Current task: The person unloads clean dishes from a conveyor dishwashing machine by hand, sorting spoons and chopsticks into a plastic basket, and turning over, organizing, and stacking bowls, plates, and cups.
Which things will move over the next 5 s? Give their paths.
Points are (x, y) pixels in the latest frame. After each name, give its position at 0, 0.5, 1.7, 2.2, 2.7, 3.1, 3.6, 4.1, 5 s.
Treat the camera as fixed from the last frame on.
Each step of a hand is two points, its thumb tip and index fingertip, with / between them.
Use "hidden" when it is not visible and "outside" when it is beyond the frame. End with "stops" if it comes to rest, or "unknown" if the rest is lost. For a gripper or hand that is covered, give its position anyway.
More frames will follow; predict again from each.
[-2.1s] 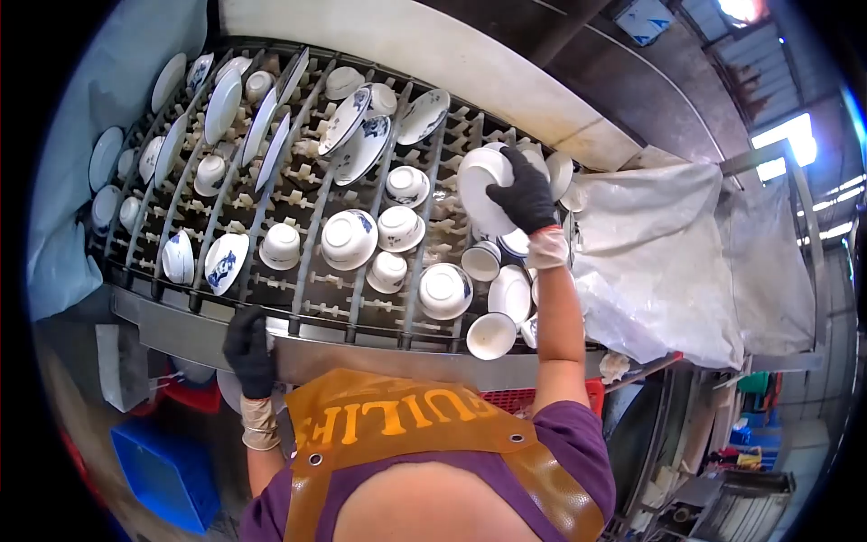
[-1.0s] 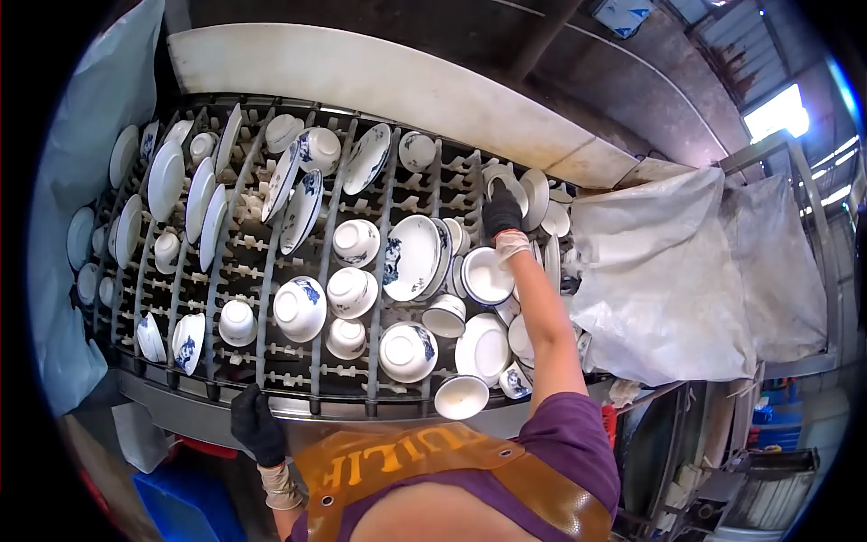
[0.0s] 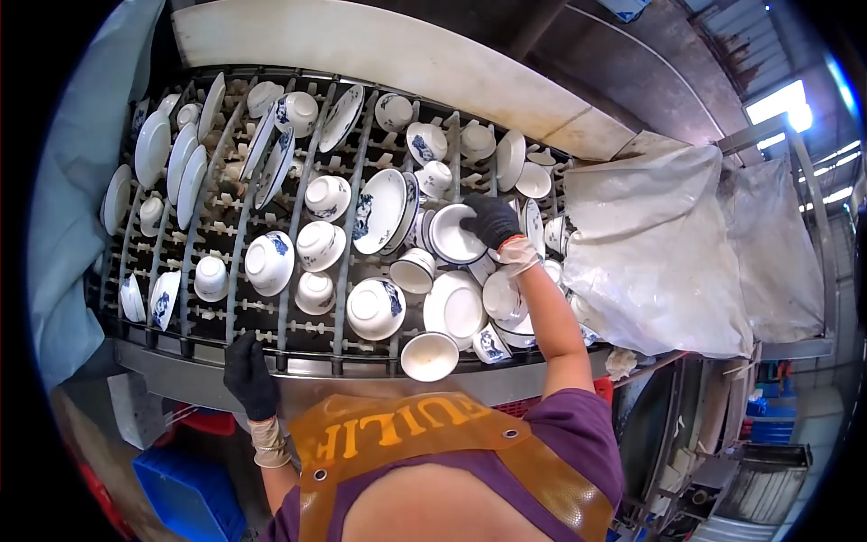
blue rimmed bowl: (457, 233) (536, 215) (550, 207) (550, 207) (550, 207) (550, 207) (550, 207) (550, 207) (585, 229)
small blue rimmed cup: (413, 271) (413, 271) (381, 158) stops
white plate: (454, 308) (454, 308) (454, 308) (456, 305) (457, 270) (446, 286) stops
small white bowl: (429, 356) (429, 356) (429, 356) (429, 356) (429, 356) (439, 345) (467, 339) (468, 326) (477, 322)
large blue patterned bowl: hidden (522, 328) (522, 328) (522, 328) (515, 327) (521, 274) stops
blue patterned cup: (490, 344) (490, 344) (490, 344) (490, 344) (490, 344) (487, 336) (507, 333) stops
white patterned bowl: hidden (506, 293) (506, 293) (552, 288) (593, 288) (593, 288) (595, 281) (626, 260) hidden
left hand: (253, 347)/(250, 335) (413, 334)/(415, 318) (369, 137)/(369, 129) (435, 300)/(432, 273) (451, 279)/(438, 261) (468, 348)/(469, 309) (486, 339)/(476, 338) (474, 339)/(485, 304) (545, 215)/(547, 205)
right hand: (463, 223)/(463, 204) (550, 201)/(547, 190) (515, 209)/(519, 193) (550, 293)/(569, 261) (522, 356)/(519, 338) (495, 353)/(501, 317) (552, 274)/(547, 263) (637, 254)/(634, 249) (590, 234)/(591, 228)

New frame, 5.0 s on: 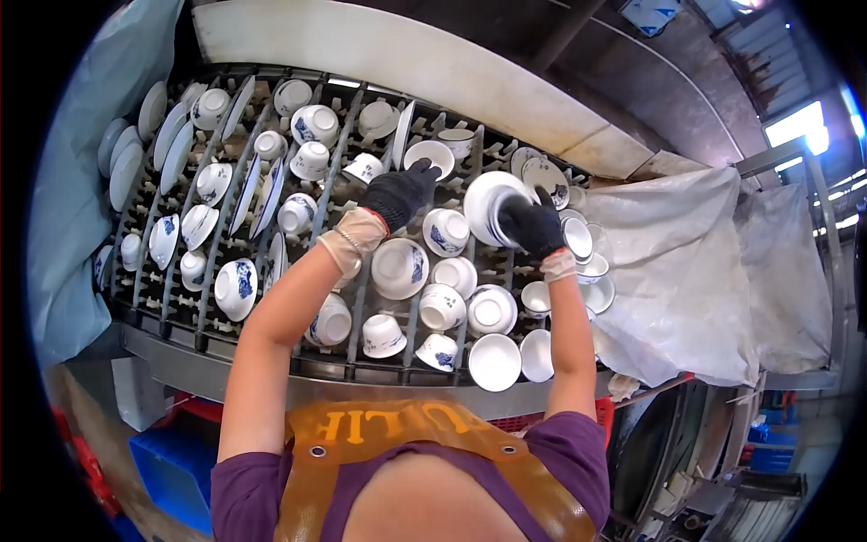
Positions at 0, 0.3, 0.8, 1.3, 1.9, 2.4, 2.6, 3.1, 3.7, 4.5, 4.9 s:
blue rimmed bowl: (501, 213) (560, 250) hidden hidden hidden hidden hidden hidden hidden hidden hidden
small patterned bowl: (428, 160) (432, 181) (404, 214) stops
small white cup: (457, 141) (457, 141) (463, 140) (481, 150) stops
small floral plate: (402, 134) (402, 134) (405, 132) (420, 106) (417, 135) stops
white floral plate: (484, 203) (484, 203) (484, 203) (500, 217) (462, 155) (458, 147) stops
blue floral plates: (545, 183) (545, 183) (545, 183) (545, 183) (545, 183) (531, 177) (529, 182) (532, 162) (520, 159) stops
small blue patterned bowl: hidden hidden hidden hidden (502, 185) (502, 185) (502, 185) (493, 203) (494, 223) (487, 222) (487, 222)
blue patterned bowl: hidden hidden hidden hidden hidden (542, 247) (542, 247) (542, 247) (545, 257) (532, 219) (532, 235)
blue patterned bowl: hidden hidden hidden hidden hidden hidden hidden hidden hidden (527, 258) (503, 255)
left hand: (424, 189)/(431, 179) (432, 177)/(432, 171) (413, 133)/(431, 124) (413, 113)/(406, 97) (437, 144)/(421, 135) (381, 216)/(383, 202) (475, 221)/(486, 198) (492, 226)/(489, 213) (507, 196)/(502, 190) (531, 276)/(530, 270) (524, 268)/(520, 262)
right hand: (504, 218)/(509, 211) (564, 224)/(569, 222) (471, 130)/(470, 122) (518, 228)/(523, 202) (480, 140)/(477, 143) (538, 158)/(550, 154) (537, 178)/(543, 155) (558, 158)/(556, 141) (557, 245)/(551, 229) (542, 231)/(545, 213) (605, 259)/(603, 250)

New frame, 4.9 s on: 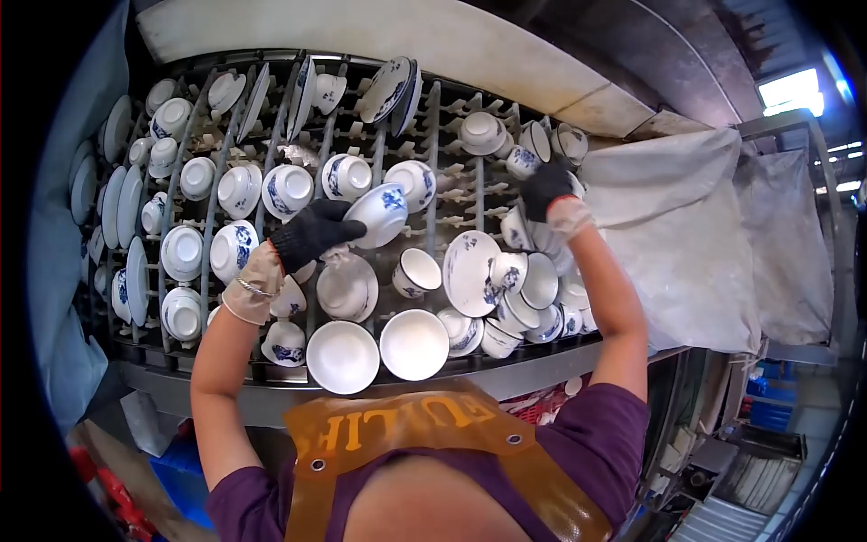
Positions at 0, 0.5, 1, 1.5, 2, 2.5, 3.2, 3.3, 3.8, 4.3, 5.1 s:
blue patterned bowl: (375, 215) (381, 223) (384, 223) (392, 225) stops
blue patterned cup: (417, 272) (417, 272) (417, 272) (417, 272) (425, 284) (439, 276) (454, 253) stops
blue floral plate: (470, 272) (470, 272) (470, 272) (470, 272) (470, 272) (515, 224) (512, 179) (514, 175) (477, 144) (432, 122) (432, 122)
large blue rimmed bowl: (415, 344) (415, 344) (415, 344) (415, 344) (415, 344) (415, 344) (413, 346) (405, 340) (397, 286) stops
large blue rimmed bowl: (343, 356) (343, 356) (343, 356) (343, 356) (343, 356) (343, 356) (343, 356) (343, 356) (343, 356) (338, 359) (319, 222)
left hand: (359, 232)/(364, 224) (373, 199)/(376, 187) (375, 203)/(383, 193) (403, 237)/(418, 216) (415, 271)/(426, 264) (448, 257)/(454, 251) (426, 400)/(428, 371) (434, 386)/(430, 372) (387, 287)/(378, 278) (373, 383)/(356, 369) (300, 258)/(295, 238)
right hand: (530, 206)/(527, 194) (496, 176)/(502, 155) (472, 110)/(480, 102) (548, 132)/(567, 118) (530, 196)/(539, 187) (533, 210)/(533, 193) (528, 192)/(531, 179) (531, 193)/(535, 171) (514, 129)/(512, 112) (467, 224)/(473, 192) (514, 334)/(512, 316)

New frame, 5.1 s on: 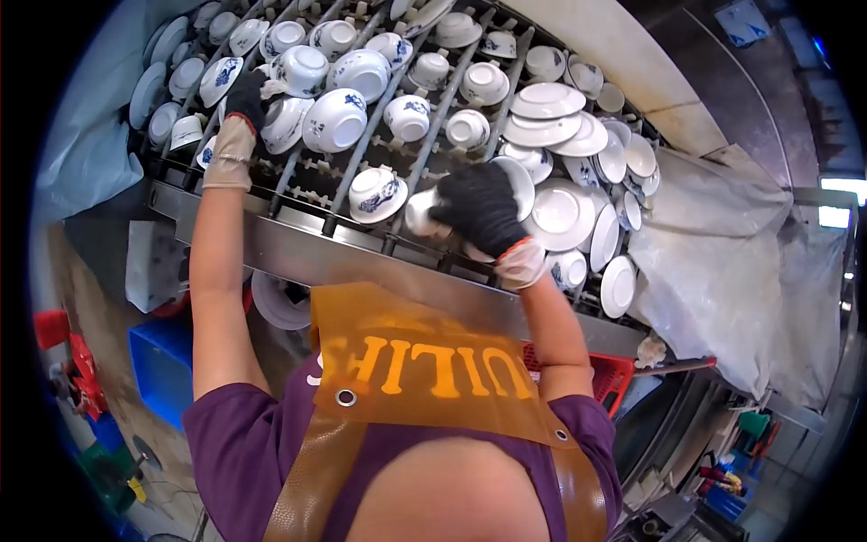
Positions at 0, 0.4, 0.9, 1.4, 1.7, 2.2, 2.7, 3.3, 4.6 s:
small white cup: (428, 213) (437, 201) (444, 195) (450, 190) (443, 207) (450, 210) (448, 210) (445, 211) hidden
small white plate: (547, 100) (547, 100) (554, 104) (543, 71) (449, 160) (463, 163) (463, 163) (463, 163) hidden
small white plate: (542, 127) (542, 127) (542, 127) (542, 127) (542, 127) (535, 127) (549, 100) (520, 106) hidden
small white plate: (580, 135) (580, 135) (580, 135) (580, 135) (580, 135) (580, 135) (580, 135) (571, 153) (558, 113)
blue patterned bowl: hidden hidden hidden hidden hidden hidden hidden (599, 82) (618, 86)
left hand: (267, 90)/(269, 71) (370, 204)/(374, 186) (546, 179)/(553, 163) (469, 217)/(468, 198) (437, 217)/(430, 196) (471, 209)/(469, 187) (506, 230)/(508, 214) (528, 149)/(500, 113) (604, 79)/(602, 76)
right hand: (440, 216)/(444, 192) (593, 216)/(602, 190) (569, 103)/(596, 106) (555, 101)/(553, 75) (454, 153)/(435, 143) (553, 121)/(576, 100) (563, 93)/(549, 76) (577, 147)/(576, 117) (654, 119)/(658, 111)

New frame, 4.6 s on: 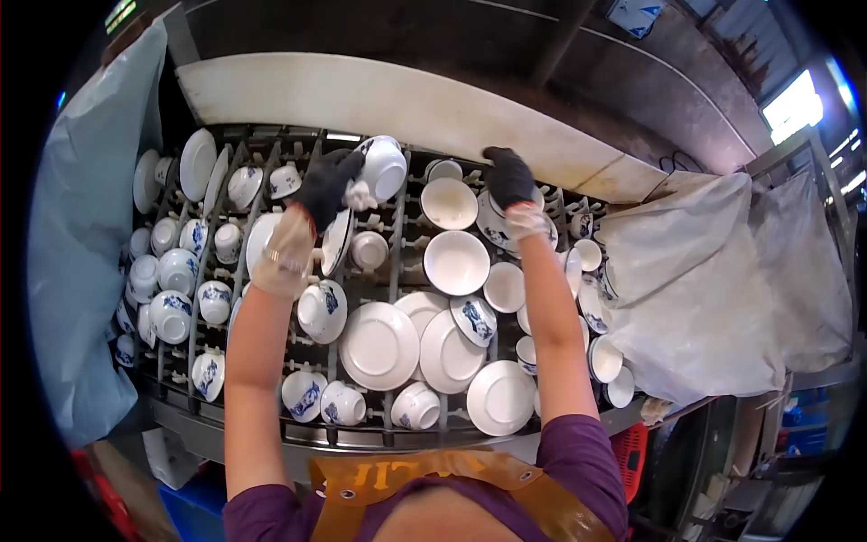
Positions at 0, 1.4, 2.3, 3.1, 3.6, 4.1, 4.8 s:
blue patterned bowl: (381, 168) (374, 185) stops
blue rimmed bowl: (457, 262) (427, 232) (456, 241) (430, 273) stops
white floral plate: (451, 352) (451, 352) (451, 352) (451, 352) (481, 364) (442, 341) (433, 316)
left hand: (362, 171)/(362, 167) (426, 227)/(421, 198) (435, 244)/(439, 233) (428, 326)/(411, 308) (425, 324)/(405, 307) (389, 384)/(379, 364) (359, 406)/(335, 390)
right hand: (484, 168)/(487, 154) (500, 255)/(499, 243) (514, 331)/(512, 297) (514, 299)/(512, 273) (506, 370)/(494, 360) (465, 371)/(459, 351) (409, 349)/(388, 350)

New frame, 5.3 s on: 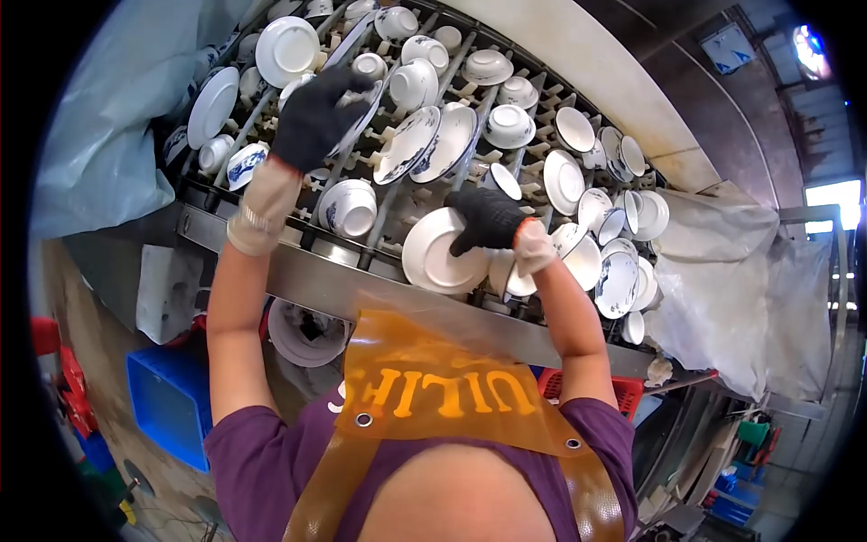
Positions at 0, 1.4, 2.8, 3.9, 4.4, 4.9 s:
blue rimmed bowl: (413, 84) (486, 79) (479, 86) stops
white floral plate: (355, 119) (414, 141) stops
white floral plate: (444, 251) (430, 213) stops
white floral plate: (564, 182) (564, 182) (584, 183) (589, 178) stops
blue floral plate: hidden (591, 217) (614, 144) (617, 142) (626, 160) (626, 160)
blue rimmed bowl: hidden (563, 241) (563, 241) (582, 236) (574, 190) (584, 218)
small blue patterned bowl: hidden hidden (646, 220) (646, 220) (617, 236) (573, 192)
left hand: (366, 109)/(367, 88) (497, 54)/(487, 52) (592, 181)/(579, 167) (572, 240)/(568, 222) (548, 203)/(558, 171) (555, 293)/(559, 268)
right hand: (458, 251)/(448, 205) (589, 121)/(595, 119) (630, 152)/(630, 152) (628, 164)/(627, 156) (607, 224)/(607, 212) (615, 204)/(616, 190)

